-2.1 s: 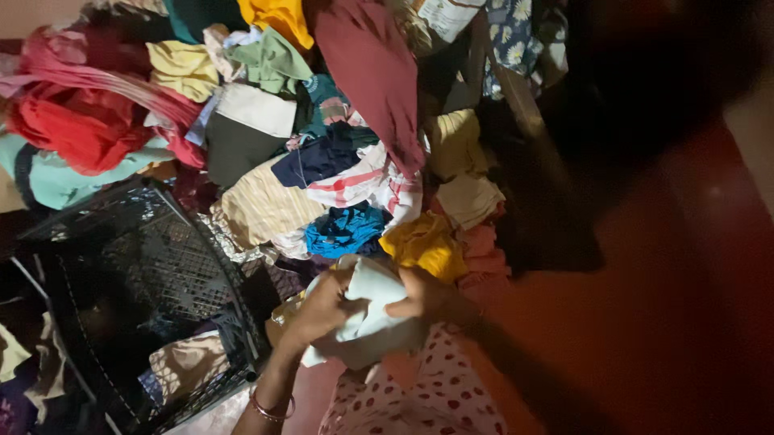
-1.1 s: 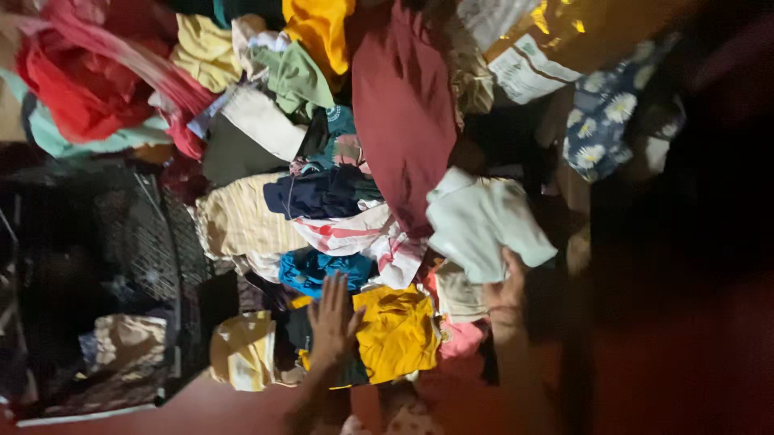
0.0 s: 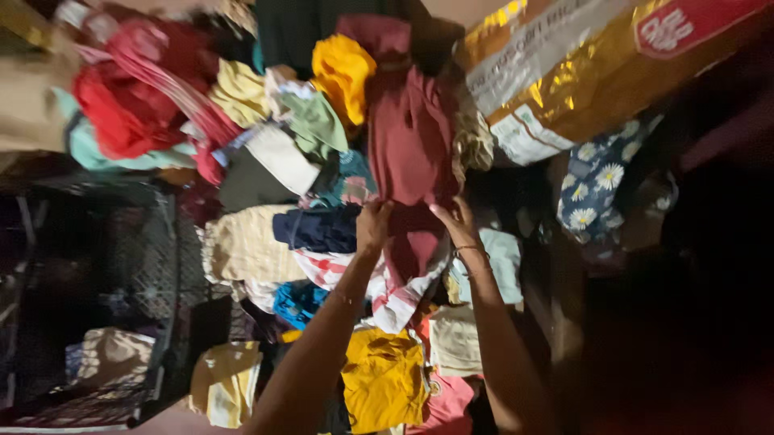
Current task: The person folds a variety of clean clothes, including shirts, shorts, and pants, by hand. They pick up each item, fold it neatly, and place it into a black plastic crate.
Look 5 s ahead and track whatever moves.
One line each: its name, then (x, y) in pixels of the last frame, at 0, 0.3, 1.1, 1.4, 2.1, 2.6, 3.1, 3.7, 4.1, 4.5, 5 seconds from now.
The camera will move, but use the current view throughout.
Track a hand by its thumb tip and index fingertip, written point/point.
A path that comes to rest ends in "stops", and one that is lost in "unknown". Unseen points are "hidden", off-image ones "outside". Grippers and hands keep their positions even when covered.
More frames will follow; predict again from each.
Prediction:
maroon garment: (409, 151) (383, 192) (322, 248) (334, 316) (154, 379) (117, 349) outside outside (199, 387) (233, 422) (239, 398)
left hand: (390, 201)/(386, 200) (341, 266)/(344, 267) (266, 274)/(320, 275) (136, 294)/(165, 267) outside outside (186, 404)/(37, 325) outside (153, 355)/(170, 350) (153, 363)/(200, 332) (172, 350)/(193, 336)
right hand: (437, 208)/(451, 197) (381, 191)/(381, 168) (279, 187)/(241, 82) (550, 280)/(508, 208) (423, 246)/(419, 231) (392, 195)/(407, 171) (182, 301)/(181, 266) (227, 290)/(229, 251) (250, 254)/(238, 204) (369, 281)/(304, 298) (325, 322)/(333, 284)

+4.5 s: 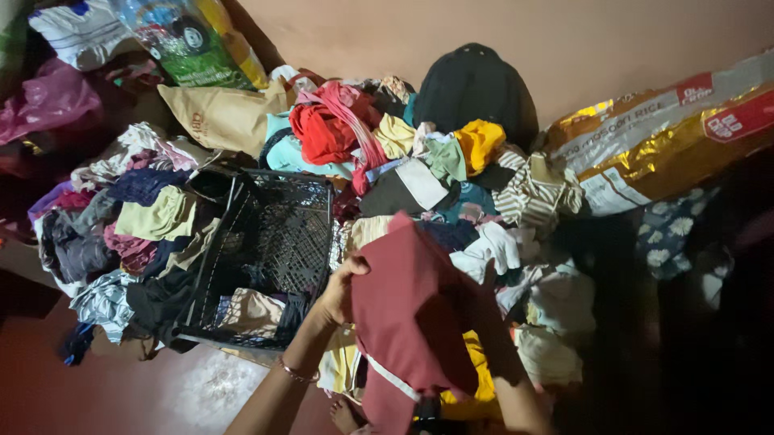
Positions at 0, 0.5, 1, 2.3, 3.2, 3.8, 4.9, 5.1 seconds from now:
maroon garment: (409, 314) (414, 300) (398, 287) (582, 386) (539, 313) (538, 303) stops
small pale pink garment: hidden hidden hidden hidden (480, 299) (468, 292) (281, 281) (256, 292)
left hand: (363, 265)/(384, 261) (357, 272)/(366, 271) (368, 259)/(376, 232) (526, 280)/(523, 268) (465, 327)/(470, 311) (451, 308)/(448, 304) (307, 297)/(307, 284) (270, 290)/(277, 297)
right hand: (495, 260)/(446, 263) (464, 278)/(465, 261) (446, 306)/(453, 286) (551, 346)/(554, 344) (541, 322)/(540, 319) (471, 298)/(459, 292) (309, 275)/(306, 266) (291, 298)/(285, 271)

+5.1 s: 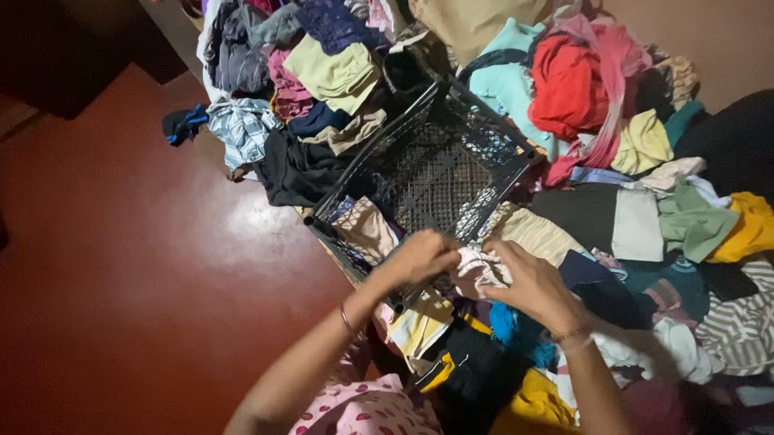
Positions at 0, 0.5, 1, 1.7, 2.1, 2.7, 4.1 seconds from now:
small pale pink garment: (480, 272) (421, 185) (368, 195) (360, 233) (360, 228) (363, 218) (363, 218)
white garment: (653, 350) (653, 350) (653, 350) (653, 350) (653, 350) (602, 337) (613, 421)
left hand: (462, 251)/(459, 259) (450, 235)/(430, 192) (399, 266)/(381, 214) (381, 235)/(386, 223) (384, 228)/(380, 214) (467, 275)/(479, 252) (639, 347)/(672, 360)
right hand: (485, 282)/(494, 248) (446, 215)/(442, 200) (397, 221)/(393, 223) (445, 260)/(458, 247) (596, 320)/(605, 306) (692, 355)/(703, 354) (744, 411)/(696, 373)

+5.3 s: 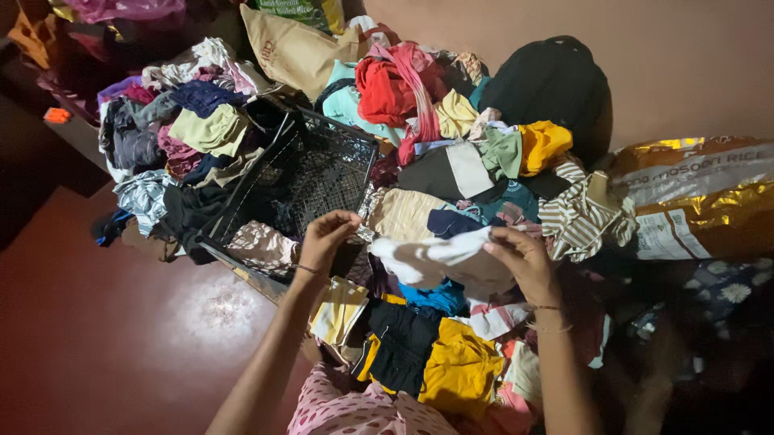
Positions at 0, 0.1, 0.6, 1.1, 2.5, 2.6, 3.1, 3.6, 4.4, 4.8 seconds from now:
white garment: (445, 257) (450, 262) (471, 258) (456, 263) (304, 232) (297, 228) (271, 213) (310, 211) (271, 212) (277, 201)
left hand: (357, 225)/(359, 222) (375, 237)/(378, 230) (413, 271)/(414, 263) (358, 310)/(414, 251) (342, 308)/(367, 245) (334, 309)/(361, 244) (238, 233)/(245, 185) (248, 238)/(251, 227) (202, 268)/(205, 258) (243, 214)/(246, 199)
right hand: (487, 247)/(486, 232) (486, 244)/(484, 234) (549, 234)/(550, 223) (524, 207)/(533, 164) (315, 232)/(301, 215) (310, 225)/(294, 209) (309, 210)/(287, 202) (322, 212)/(315, 209) (255, 235)/(262, 215) (336, 202)/(341, 182)

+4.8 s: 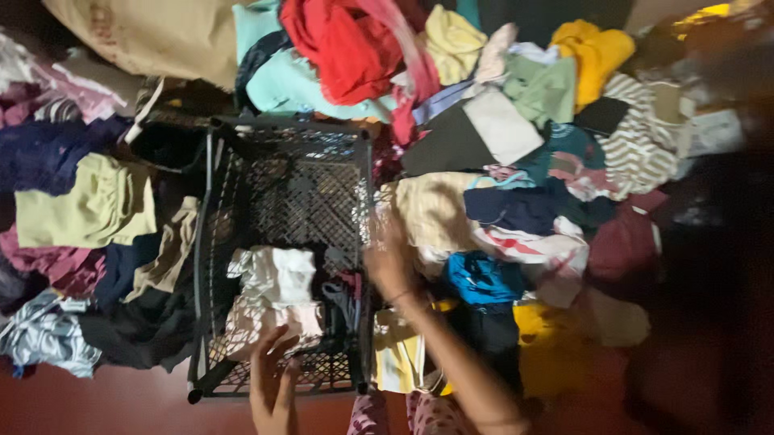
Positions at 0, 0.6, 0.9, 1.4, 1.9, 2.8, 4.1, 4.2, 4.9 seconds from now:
navy garment: (522, 208) (595, 191) (678, 232) (597, 275) (614, 284) (674, 333) (697, 362) (681, 359) (581, 330)
left hand: (292, 360)/(275, 331) (428, 339)/(420, 306) (618, 303)/(591, 243) (567, 224)/(555, 215) (485, 239)/(479, 234) (539, 293)/(544, 283) outside/(732, 358) outside/(706, 370) (562, 398)/(526, 353)
right hand: (372, 250)/(366, 225) (657, 177)/(663, 169) (747, 186)/(722, 169) (717, 277)/(697, 255) (676, 235)/(670, 223) (713, 277)/(694, 271) (677, 389)/(631, 356) (664, 380)/(623, 352) (519, 352)/(534, 325)

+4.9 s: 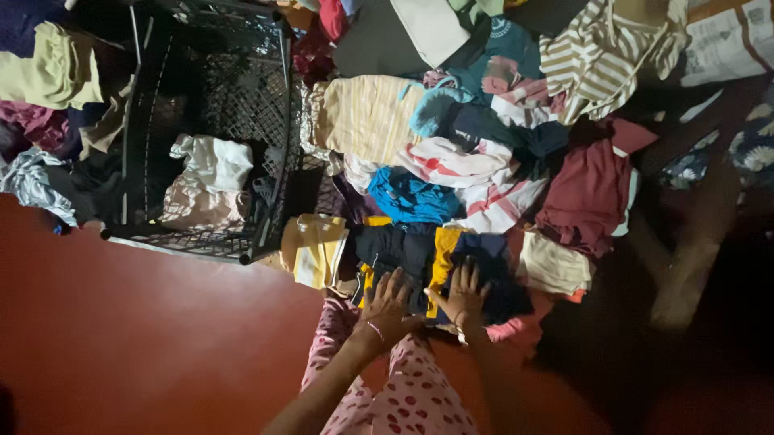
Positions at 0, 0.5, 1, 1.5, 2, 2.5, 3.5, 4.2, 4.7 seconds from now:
navy garment: (486, 275) (481, 300) (481, 300) (481, 300) (481, 300) (481, 300) (481, 300) (481, 300) hidden
bright blue garment: (411, 196) (402, 195) (530, 363) outside (497, 243) (457, 211) (516, 311) (455, 217) (478, 296)
left hand: (422, 322)/(408, 278) (391, 282)/(380, 245) (424, 238)/(430, 219) (516, 245)/(532, 161) (527, 149)/(543, 157) (387, 211)/(398, 183) (347, 184)/(349, 171) (524, 269)/(478, 178) (427, 247)/(445, 232)
right hand: (430, 287)/(458, 267) (426, 186)/(427, 182) (702, 236)/(721, 205) outside (743, 201)/(712, 180) (522, 225)/(525, 200) (723, 271)/(714, 232) (484, 233)/(515, 183) (510, 290)/(510, 254)

